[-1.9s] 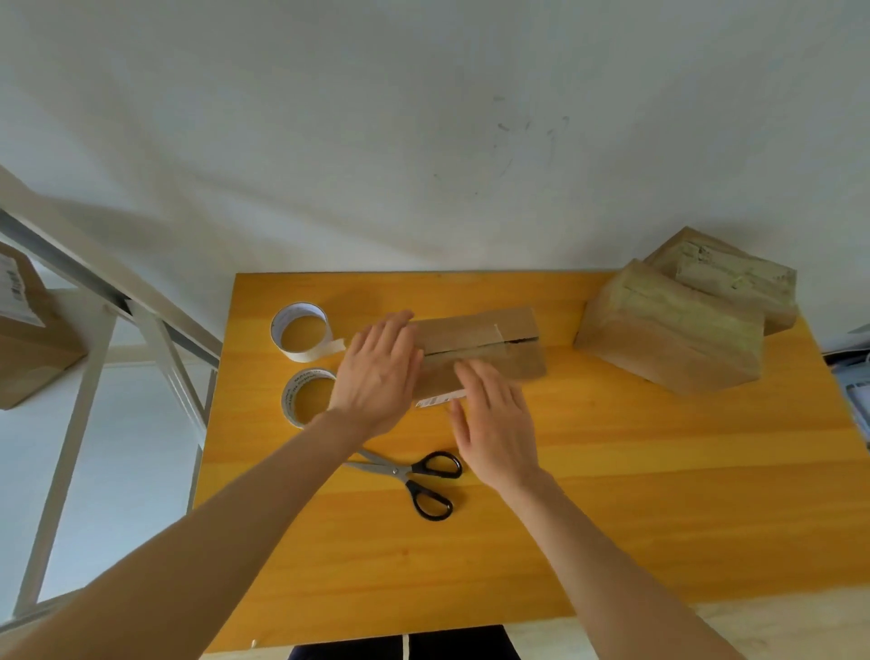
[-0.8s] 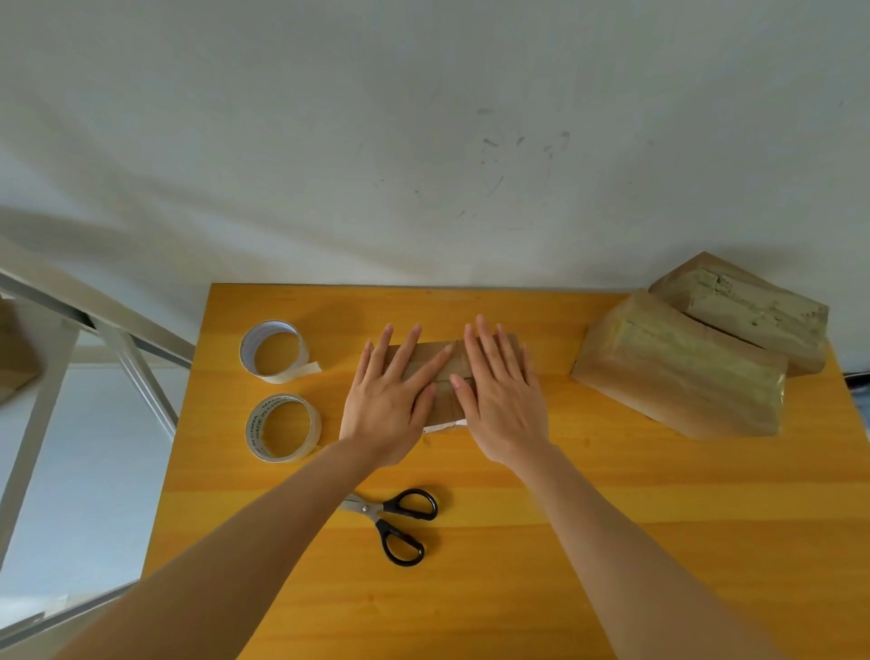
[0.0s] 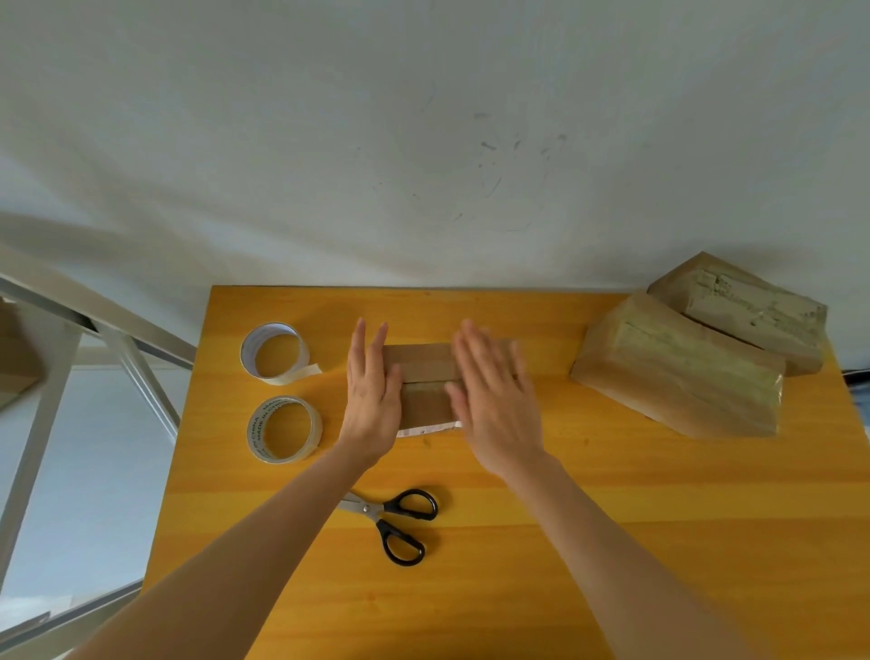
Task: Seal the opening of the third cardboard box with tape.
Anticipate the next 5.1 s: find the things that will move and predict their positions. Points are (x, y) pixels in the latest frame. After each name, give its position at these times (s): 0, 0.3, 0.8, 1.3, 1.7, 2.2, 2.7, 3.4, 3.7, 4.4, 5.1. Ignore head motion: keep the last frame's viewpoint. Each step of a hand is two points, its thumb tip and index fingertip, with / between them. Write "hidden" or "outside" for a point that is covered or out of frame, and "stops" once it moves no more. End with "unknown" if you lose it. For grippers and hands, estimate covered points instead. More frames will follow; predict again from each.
roll of beige tape with printed core: (284, 429) (284, 429) (284, 429) (284, 429) (284, 429) (311, 408) (302, 413) (314, 426) (306, 414) (319, 397) (310, 415)
left hand: (397, 358)/(390, 318) (397, 447)/(400, 362) (387, 444)/(393, 376) (379, 451)/(396, 379) (283, 468)/(289, 402) (308, 449)/(303, 452) (308, 445)/(289, 461) (314, 429)/(313, 445) (303, 415)/(295, 436) (321, 394)/(325, 408) (320, 428)/(302, 435)
right hand: (446, 377)/(461, 330) (401, 440)/(405, 378) (430, 432)/(418, 369) (444, 439)/(447, 361) (438, 444)/(441, 368) (337, 447)/(339, 407) (337, 431)/(329, 428) (334, 407)/(335, 415) (328, 392)/(329, 401) (337, 379)/(337, 378) (353, 385)/(349, 386)

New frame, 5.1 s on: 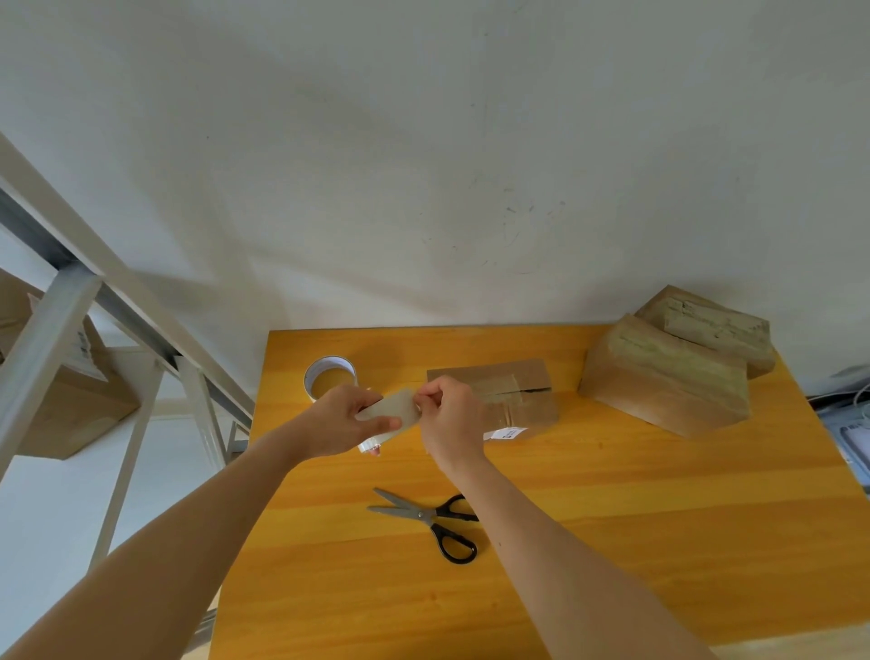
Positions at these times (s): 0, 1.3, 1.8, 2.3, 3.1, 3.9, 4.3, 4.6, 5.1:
roll of beige tape with printed core: (382, 419) (380, 407) (373, 421) (348, 421) (351, 410) (386, 405) (349, 426) (353, 423) (358, 427)
left hand: (401, 421)/(382, 432) (409, 406)/(381, 416) (404, 414)/(373, 424) (380, 401)/(358, 420) (382, 395)/(352, 414) (423, 381)/(421, 371) (381, 408)/(378, 398) (382, 404)/(384, 398) (382, 406)/(386, 399)
right hand: (421, 389)/(417, 391) (440, 376)/(435, 371) (425, 403)/(425, 404) (409, 397)/(403, 409) (445, 380)/(442, 384) (490, 374)/(491, 375) (440, 379)/(442, 386) (438, 380)/(457, 380) (433, 375)/(449, 334)

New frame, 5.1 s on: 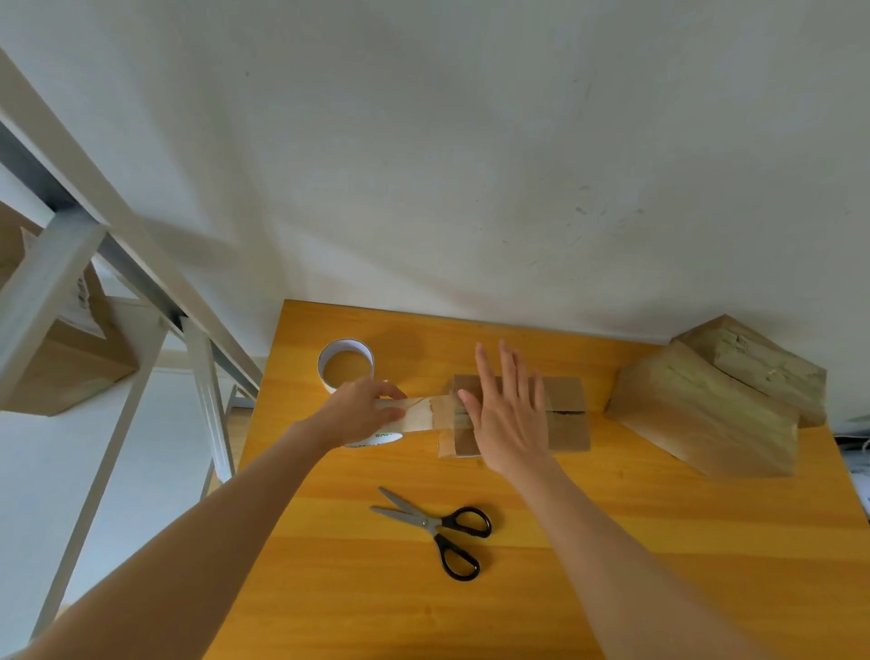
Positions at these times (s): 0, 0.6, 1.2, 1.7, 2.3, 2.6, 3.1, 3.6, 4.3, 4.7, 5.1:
small brown cardboard box with white label: (519, 415) (515, 413) (465, 400) (488, 408) (510, 411) (525, 413) (537, 418) (537, 417) (486, 431) (495, 435) (500, 432)
roll of beige tape with printed core: (371, 423) (370, 422) (400, 355) (438, 351) (435, 357) (446, 366) (452, 376) (460, 380) (489, 375) (478, 382) (467, 383)
left hand: (401, 405)/(405, 397) (409, 417)/(413, 396) (361, 349)/(380, 290) (405, 350)/(419, 317) (412, 356)/(425, 321) (417, 376)/(444, 334) (428, 381)/(450, 341) (432, 380)/(459, 315) (466, 369)/(473, 351) (438, 371)/(454, 343) (434, 368)/(456, 337)
right hand: (465, 384)/(486, 339) (444, 455)/(431, 367) (433, 411)/(475, 316) (468, 424)/(522, 331) (505, 443)/(554, 351) (525, 455)/(571, 362) (480, 441)/(536, 334) (472, 418)/(502, 344) (479, 446)/(528, 358) (505, 457)/(537, 372) (519, 464)/(541, 380)

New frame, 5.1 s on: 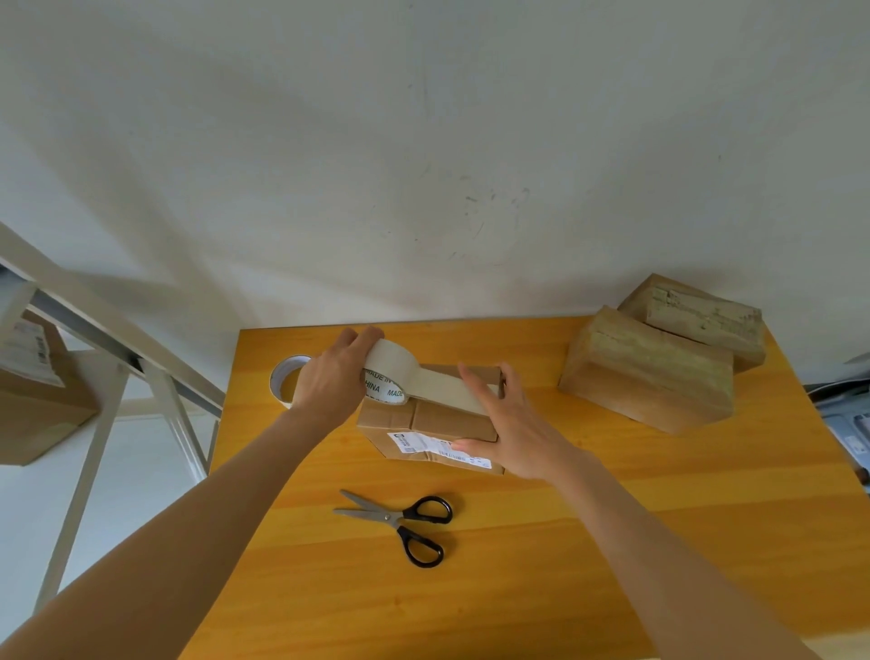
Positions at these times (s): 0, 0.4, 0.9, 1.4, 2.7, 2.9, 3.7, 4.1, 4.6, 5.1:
small brown cardboard box with white label: (435, 416) (448, 416) (452, 418) (458, 405) stops
roll of beige tape with printed core: (386, 373) (412, 378) (393, 363) (345, 366) (358, 429) stops
strip of beige tape: hidden hidden (459, 389) (466, 399) (482, 398) (482, 399) (478, 409) (470, 405) stops
left hand: (360, 365)/(378, 334) (381, 372)/(395, 347) (364, 360)/(370, 336) (316, 370)/(329, 345) (368, 456)/(349, 440) (374, 409)/(366, 398) (411, 381)/(406, 395) (403, 390)/(397, 405) (404, 396)/(390, 405) (406, 399)/(407, 392)
right hand: (451, 442)/(459, 360) (454, 446)/(481, 360) (453, 444)/(485, 364) (454, 441)/(483, 360) (438, 394)/(443, 395) (438, 396)/(443, 395) (421, 401)/(418, 389) (419, 417)/(420, 387) (416, 442)/(420, 398) (440, 426)/(430, 384)

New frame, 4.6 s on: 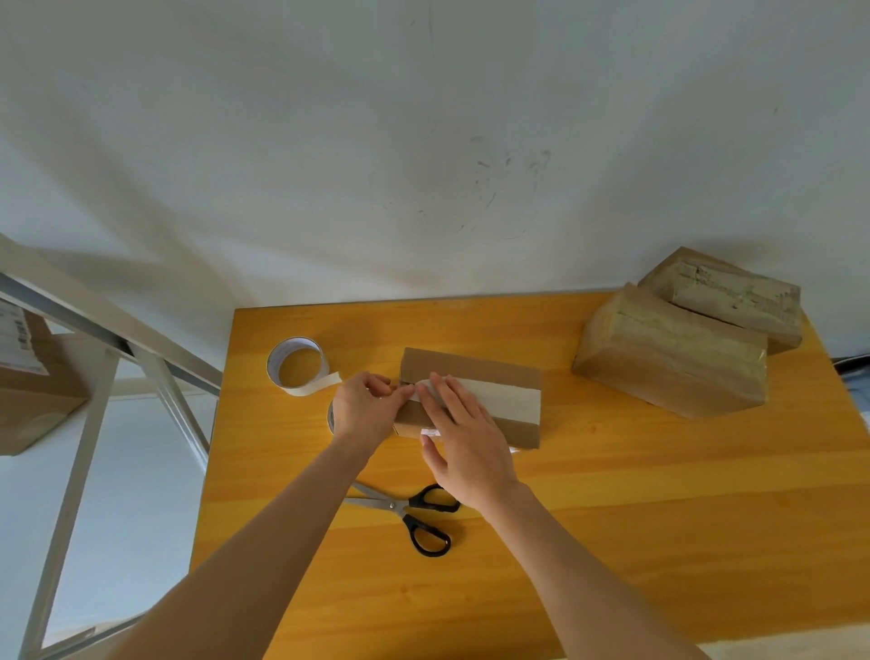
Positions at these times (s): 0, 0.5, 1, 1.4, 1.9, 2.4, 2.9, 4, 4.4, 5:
left hand: (409, 383)/(394, 393) (410, 387)/(411, 380) (387, 382)/(403, 370) (440, 436)/(433, 385) (436, 431)/(433, 378) (432, 426)/(421, 372) (430, 429)/(408, 369) (413, 433)/(424, 398) (402, 431)/(402, 396) (397, 433)/(397, 399)
right hand: (421, 433)/(425, 386) (447, 416)/(436, 372) (465, 398)/(440, 369) (477, 398)/(459, 353) (457, 422)/(463, 378) (473, 436)/(492, 375) (470, 441)/(523, 374) (478, 450)/(489, 396) (490, 453)/(490, 405) (419, 435)/(419, 384)

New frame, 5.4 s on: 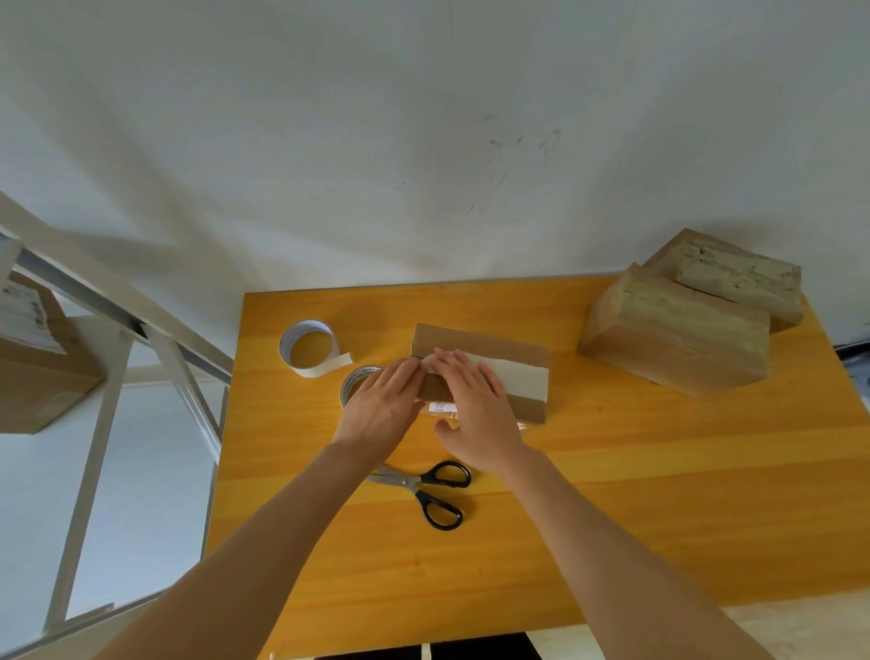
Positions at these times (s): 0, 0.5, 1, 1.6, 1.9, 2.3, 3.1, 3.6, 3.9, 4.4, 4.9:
small brown cardboard box with white label: (478, 376) (478, 377) (477, 376) (481, 381) (479, 381) (477, 382) (466, 387) (459, 388) (462, 387) (470, 367) (469, 370)
strip of beige tape: (488, 374) (484, 355) (484, 373) (485, 372) (474, 370) (475, 368) (472, 379) (466, 387) (463, 383) (467, 367) (468, 367)
left hand: (416, 412)/(419, 371) (423, 388)/(419, 360) (427, 366)/(442, 335) (445, 360)/(442, 353) (450, 360)/(440, 346) (461, 358)/(451, 363) (454, 347)/(438, 354) (434, 349)/(415, 334) (437, 382)/(450, 358) (451, 386)/(445, 346) (455, 389)/(446, 342)
right hand: (435, 414)/(430, 355) (475, 364)/(470, 323) (451, 384)/(435, 335) (473, 375)/(467, 346) (474, 367)/(476, 366) (473, 365)/(473, 367) (465, 360)/(480, 384) (453, 367)/(485, 384) (454, 363)/(477, 383) (454, 386)/(472, 352) (476, 412)/(482, 359)

